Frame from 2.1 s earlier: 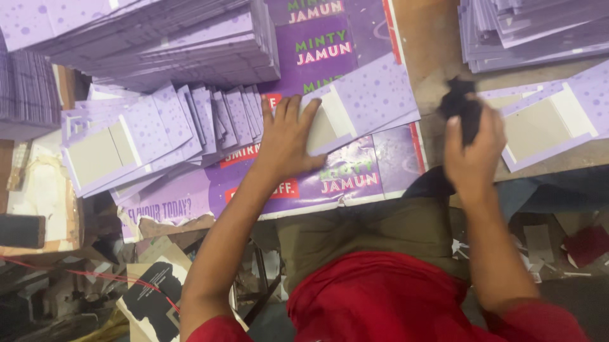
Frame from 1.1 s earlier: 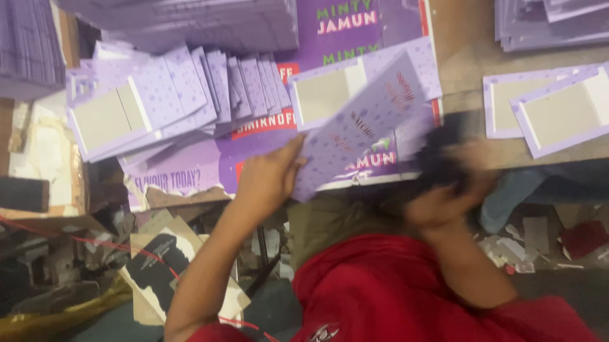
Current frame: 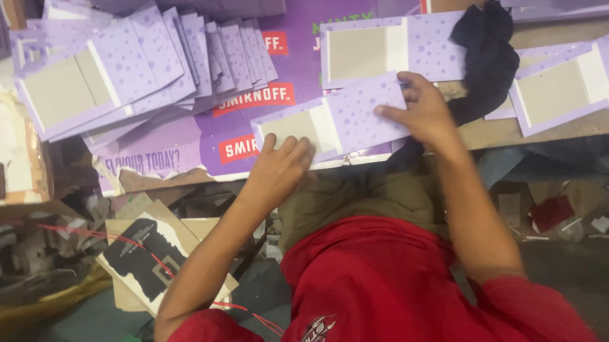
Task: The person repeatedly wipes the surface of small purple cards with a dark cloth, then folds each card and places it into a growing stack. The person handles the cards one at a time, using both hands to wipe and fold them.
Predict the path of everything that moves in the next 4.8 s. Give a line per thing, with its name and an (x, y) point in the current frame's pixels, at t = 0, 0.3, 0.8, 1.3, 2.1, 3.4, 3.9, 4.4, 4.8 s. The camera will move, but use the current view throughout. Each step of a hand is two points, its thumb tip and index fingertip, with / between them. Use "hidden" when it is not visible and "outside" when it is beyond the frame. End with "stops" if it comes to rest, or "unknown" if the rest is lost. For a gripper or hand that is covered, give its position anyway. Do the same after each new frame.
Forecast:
purple dotted card with grey panel: (331, 122) (327, 118) (326, 114) (305, 141) (299, 144) (303, 142) (300, 144) (300, 145) (327, 126)
left hand: (313, 177)/(309, 148) (365, 139)/(359, 95) (365, 130)/(359, 81) (328, 178)/(326, 111) (324, 172)/(319, 115) (324, 174)/(322, 119) (328, 175)/(323, 120) (331, 176)/(319, 121) (302, 144)/(253, 119)
right hand: (385, 107)/(399, 76) (376, 104)/(394, 72) (365, 68)/(388, 58) (351, 117)/(367, 93) (350, 145)/(366, 133) (340, 101)/(359, 99) (345, 134)/(373, 100) (341, 128)/(340, 100) (361, 126)/(361, 92)

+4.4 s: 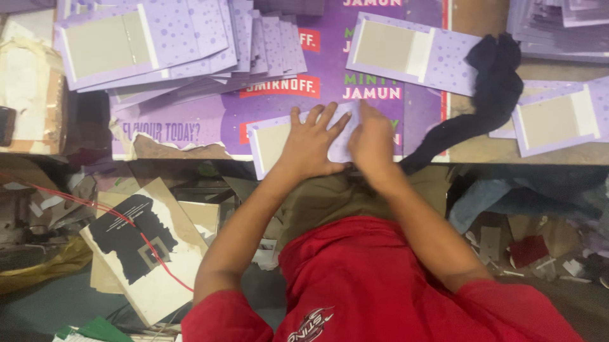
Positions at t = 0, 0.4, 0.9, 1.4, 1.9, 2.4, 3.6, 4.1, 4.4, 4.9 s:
purple dotted card with grey panel: (319, 137) (350, 121) (362, 119) (350, 120) (353, 118) (353, 117) (351, 119) (365, 116) (379, 108) (355, 122)
left hand: (345, 168)/(343, 116) (324, 134)/(283, 103) (331, 119)/(331, 115) (308, 125)/(294, 111) (346, 120)/(335, 90) (357, 138)/(335, 88) (327, 112)/(289, 91) (352, 99)/(349, 84) (361, 87)/(360, 80) (315, 99)/(317, 79)
right hand: (359, 127)/(361, 102) (381, 124)/(386, 93) (368, 127)/(360, 110) (366, 129)/(360, 105) (365, 127)/(370, 114) (366, 95)/(381, 93) (367, 151)/(363, 128) (370, 154)/(366, 147) (370, 152)/(366, 132) (357, 158)/(358, 104)

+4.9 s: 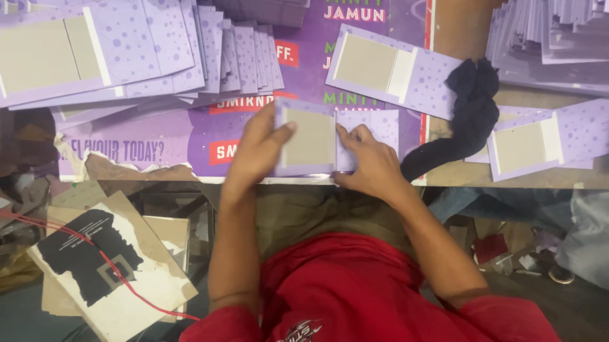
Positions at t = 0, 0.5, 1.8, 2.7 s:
dark cloth: (472, 109) (472, 109) (468, 96) (374, 79)
purple dotted card with grey panel: (335, 141) (341, 129) (85, 38) (85, 38)
purple dotted card with grey panel: (402, 73) (402, 73) (406, 70) (354, 90)
left hand: (293, 122)/(296, 99) (294, 98)/(281, 78) (373, 91)/(372, 19) (313, 105)/(302, 104)
right hand: (337, 179)/(338, 123) (359, 168)/(349, 127) (453, 96)/(484, 66) (351, 88)/(358, 58)

